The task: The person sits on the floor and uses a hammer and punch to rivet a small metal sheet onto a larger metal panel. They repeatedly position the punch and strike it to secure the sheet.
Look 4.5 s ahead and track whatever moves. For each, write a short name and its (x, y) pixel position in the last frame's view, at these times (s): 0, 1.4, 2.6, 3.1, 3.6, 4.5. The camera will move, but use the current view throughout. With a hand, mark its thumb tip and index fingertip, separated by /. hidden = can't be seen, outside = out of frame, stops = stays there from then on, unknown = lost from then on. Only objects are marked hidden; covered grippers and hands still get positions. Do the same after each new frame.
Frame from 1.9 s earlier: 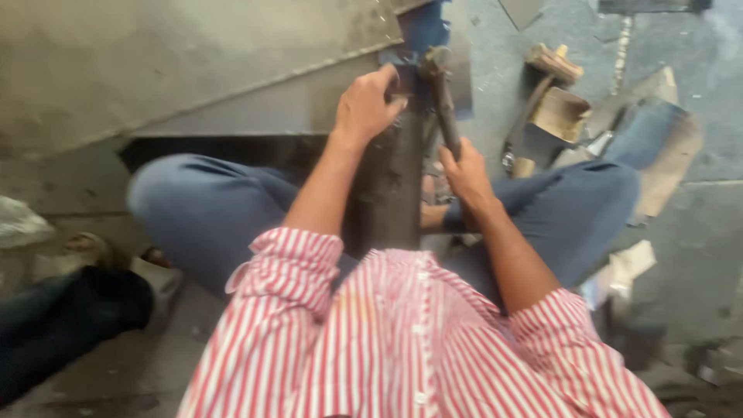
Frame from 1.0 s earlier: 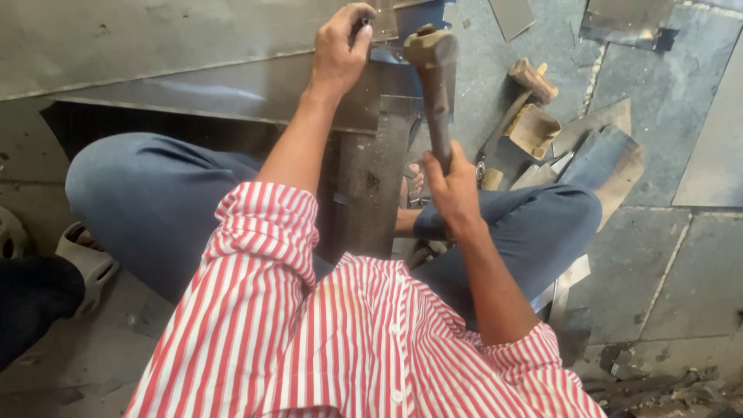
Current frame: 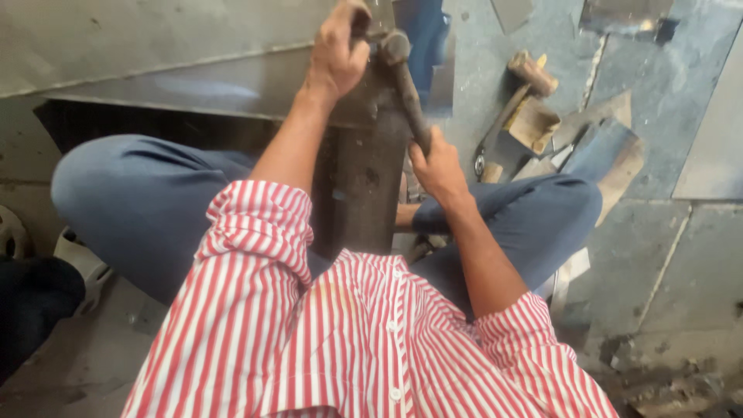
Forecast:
metal hammer with wooden handle: (411, 102) (465, 127) (442, 166) stops
small dark metal punch: (361, 26) (342, 8) hidden hidden hidden (318, 105)
large grey metal panel: (186, 26) (186, 26) (209, 53) (215, 56) (221, 80) (233, 82)
left hand: (363, 43)/(370, 16) (352, 10)/(350, 3) (331, 110)/(321, 109) (294, 114)/(290, 114) (311, 116)/(302, 134) (334, 94)/(325, 95)
right hand: (416, 137)/(427, 134) (446, 152)/(449, 158) (512, 58)/(502, 61) (456, 79)/(450, 79) (465, 97)/(474, 92) (384, 178)/(386, 169)

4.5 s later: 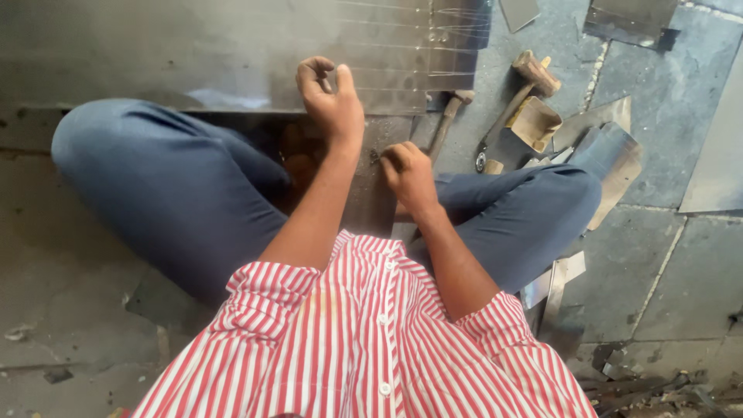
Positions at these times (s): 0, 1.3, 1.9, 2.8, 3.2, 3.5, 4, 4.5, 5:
metal hammer with wooden handle: (441, 132) hidden hidden hidden hidden hidden (448, 128) (474, 80) (436, 88)
large grey metal panel: (244, 49) (288, 20) (292, 21) (298, 17) (302, 8) (284, 11) (259, 10) (219, 3) (228, 51)
left hand: (342, 69)/(333, 70) (428, 35)/(434, 16) (434, 34)/(438, 22) (436, 35)/(440, 23) (444, 36)/(439, 25) (433, 38)/(421, 33) (404, 71)/(395, 34) (400, 73)/(383, 14) (390, 71)/(381, 44)
right hand: (385, 159)/(388, 150) (442, 57)/(430, 52) (441, 60)/(429, 56) (448, 50)/(434, 44) (484, 52)/(449, 35) (474, 55)/(431, 45) (419, 143)/(431, 150) (453, 115)/(449, 128) (425, 137)/(444, 115)

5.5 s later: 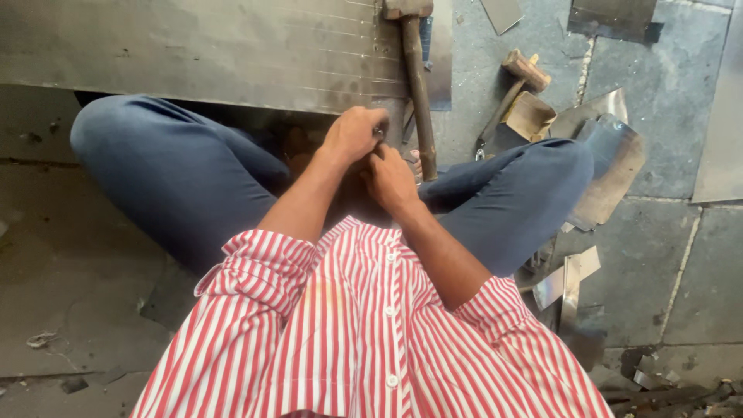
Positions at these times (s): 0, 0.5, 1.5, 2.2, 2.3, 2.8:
metal hammer with wooden handle: (417, 79) (417, 79) (416, 55) (412, 79) (427, 71) (436, 61)
small dark metal punch: (378, 131) (375, 101) (355, 36) (357, 31) hidden hidden
small bluish metal tab: hidden (402, 111) (381, 40) stops
left hand: (380, 130)/(383, 122) (389, 105)/(386, 97) (368, 36)/(366, 35) (368, 37)/(361, 31) (369, 40)/(359, 34) (368, 36)/(365, 33)
right hand: (364, 169)/(366, 159) (400, 120)/(411, 99) (413, 91)/(421, 94) (411, 102)/(418, 99) (422, 95)/(434, 96) (382, 130)/(376, 111)

